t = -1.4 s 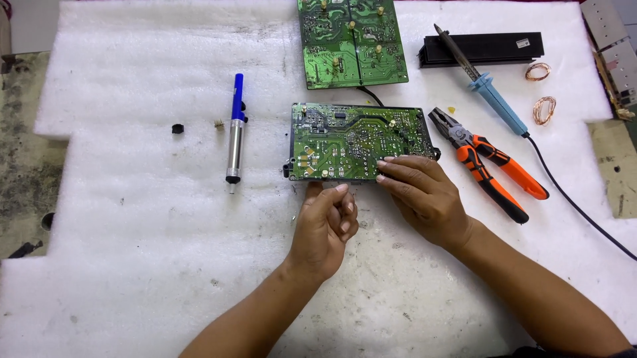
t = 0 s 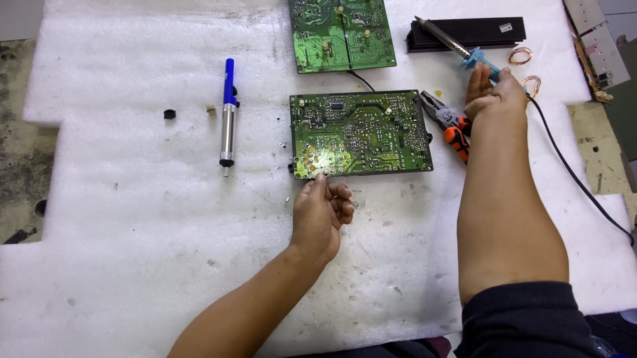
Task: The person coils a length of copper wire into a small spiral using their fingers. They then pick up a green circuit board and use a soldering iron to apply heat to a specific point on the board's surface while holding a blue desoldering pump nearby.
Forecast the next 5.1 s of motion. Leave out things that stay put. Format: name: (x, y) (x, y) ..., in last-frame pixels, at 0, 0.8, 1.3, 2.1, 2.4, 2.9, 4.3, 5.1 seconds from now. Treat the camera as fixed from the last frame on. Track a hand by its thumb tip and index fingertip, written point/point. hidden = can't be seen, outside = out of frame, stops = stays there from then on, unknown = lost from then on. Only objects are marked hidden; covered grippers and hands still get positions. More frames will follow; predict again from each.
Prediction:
light blue soldering iron: (474, 60) (517, 48) (436, 106) (434, 117) (432, 120) (431, 121) (429, 121) (406, 93)
blue and silver desoldering pump: (228, 113) (228, 113) (222, 115) (258, 117) (262, 135) (224, 83) (245, 99) (296, 113)
left hand: (319, 176)/(330, 185) (326, 199)/(333, 172) (216, 145)/(236, 138) (218, 87)/(219, 61) (255, 86)/(265, 68) (265, 87)/(264, 102) (228, 86)/(261, 71) (307, 108)/(310, 90)
right hand: (505, 66)/(487, 70) (567, 55)/(542, 51) (474, 81)/(447, 99) (472, 96)/(444, 114) (472, 95)/(445, 114) (471, 96)/(444, 114) (467, 97)/(443, 114) (426, 52)/(418, 66)

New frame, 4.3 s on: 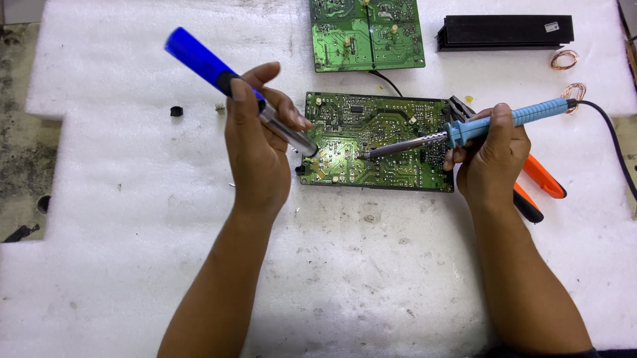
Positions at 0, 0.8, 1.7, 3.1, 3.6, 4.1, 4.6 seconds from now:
light blue soldering iron: (459, 133) (440, 103) (413, 82) (432, 90) (427, 89) (435, 92) (439, 97)
blue and silver desoldering pump: (257, 103) (311, 122) (280, 118) (294, 111) stops
left hand: (239, 91)/(276, 71) (325, 117)/(329, 96) (291, 102)/(277, 74) (303, 96)/(295, 71) stops
right hand: (504, 107)/(473, 124) (464, 57)/(452, 71) (415, 34)/(427, 56) (440, 44)/(444, 67) (437, 49)/(438, 62) (447, 53)/(443, 73) (456, 63)/(450, 80)

